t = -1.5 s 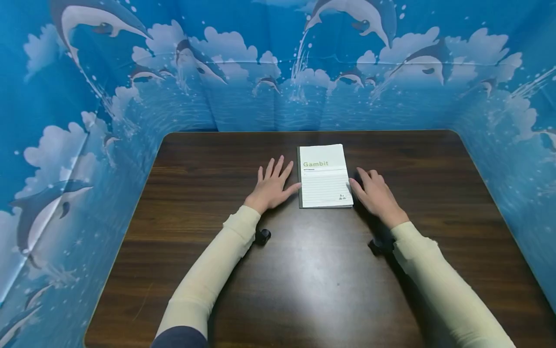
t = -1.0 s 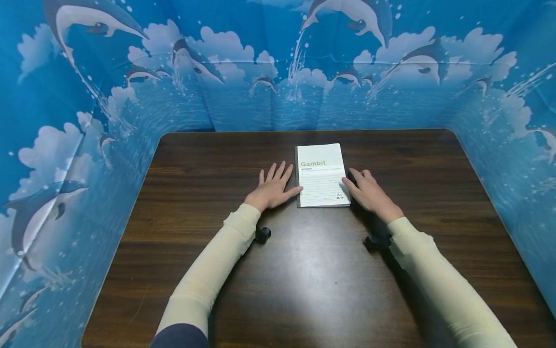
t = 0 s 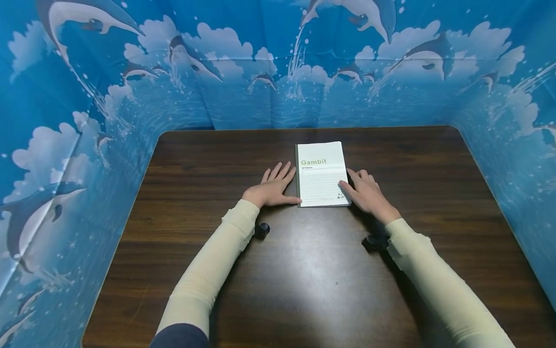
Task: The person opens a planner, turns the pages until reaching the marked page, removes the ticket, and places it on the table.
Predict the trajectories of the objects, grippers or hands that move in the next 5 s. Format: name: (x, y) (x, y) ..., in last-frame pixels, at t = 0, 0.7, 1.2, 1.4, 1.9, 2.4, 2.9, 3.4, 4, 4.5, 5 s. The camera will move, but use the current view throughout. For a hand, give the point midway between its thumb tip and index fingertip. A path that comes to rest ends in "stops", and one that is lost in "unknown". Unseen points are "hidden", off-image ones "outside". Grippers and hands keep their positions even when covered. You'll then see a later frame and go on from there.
right hand: (338, 175) (339, 174) (341, 184) (341, 184) (338, 180) (332, 173) (321, 176) (311, 181) (298, 187) (293, 194) (289, 200)

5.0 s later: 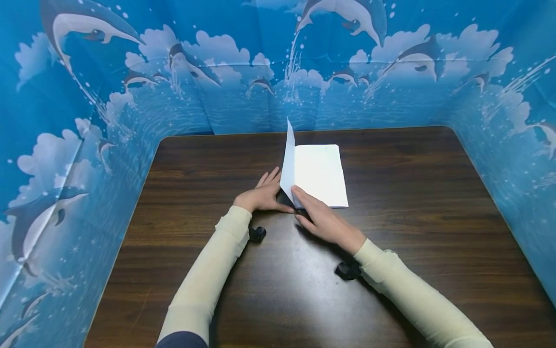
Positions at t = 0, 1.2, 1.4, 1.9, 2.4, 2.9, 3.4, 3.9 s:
white lined Gambit notebook: (313, 174) (294, 174) stops
left hand: (286, 189) (241, 182) (243, 185) stops
right hand: (288, 201) (282, 217) (284, 217) (309, 187) (325, 166) (324, 170) stops

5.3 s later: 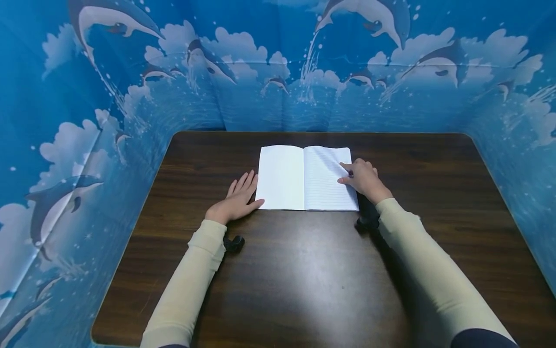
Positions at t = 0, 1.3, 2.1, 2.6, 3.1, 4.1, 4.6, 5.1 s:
right hand: (335, 172) (334, 174) (310, 166) (295, 169) (291, 170) (280, 189) (283, 192) (342, 163)

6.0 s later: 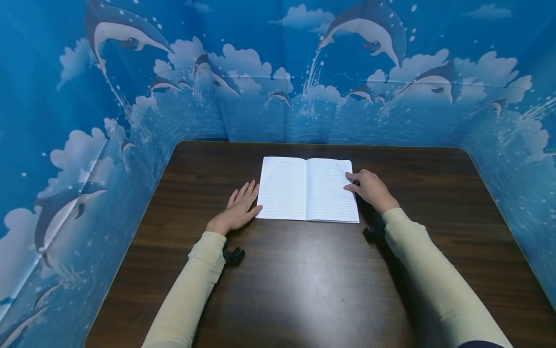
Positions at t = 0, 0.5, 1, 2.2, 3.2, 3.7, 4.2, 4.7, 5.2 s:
right hand: (340, 181) (339, 182) (340, 182) (344, 177) (330, 171) (318, 170) (307, 181) (291, 189) (286, 206)

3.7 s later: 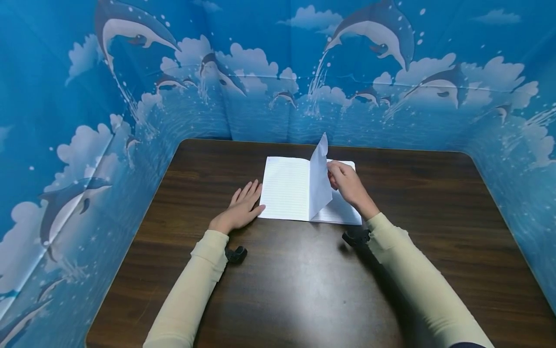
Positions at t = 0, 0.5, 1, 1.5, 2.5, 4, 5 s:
right hand: (323, 171) (311, 181) (295, 190) (289, 207) (345, 172) (352, 171) (340, 179)

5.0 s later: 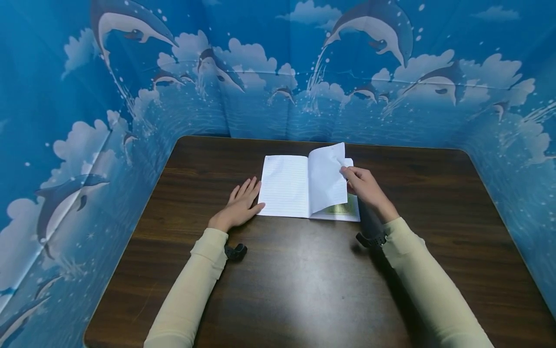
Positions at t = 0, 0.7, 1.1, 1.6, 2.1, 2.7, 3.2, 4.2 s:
light green paper ticket: (341, 201) (341, 201) (341, 201) (341, 201) (341, 201) (341, 201) (341, 201) (337, 188)
right hand: (338, 176) (318, 167) (310, 169) (299, 178) (293, 189) (286, 206) (320, 177) (342, 185)

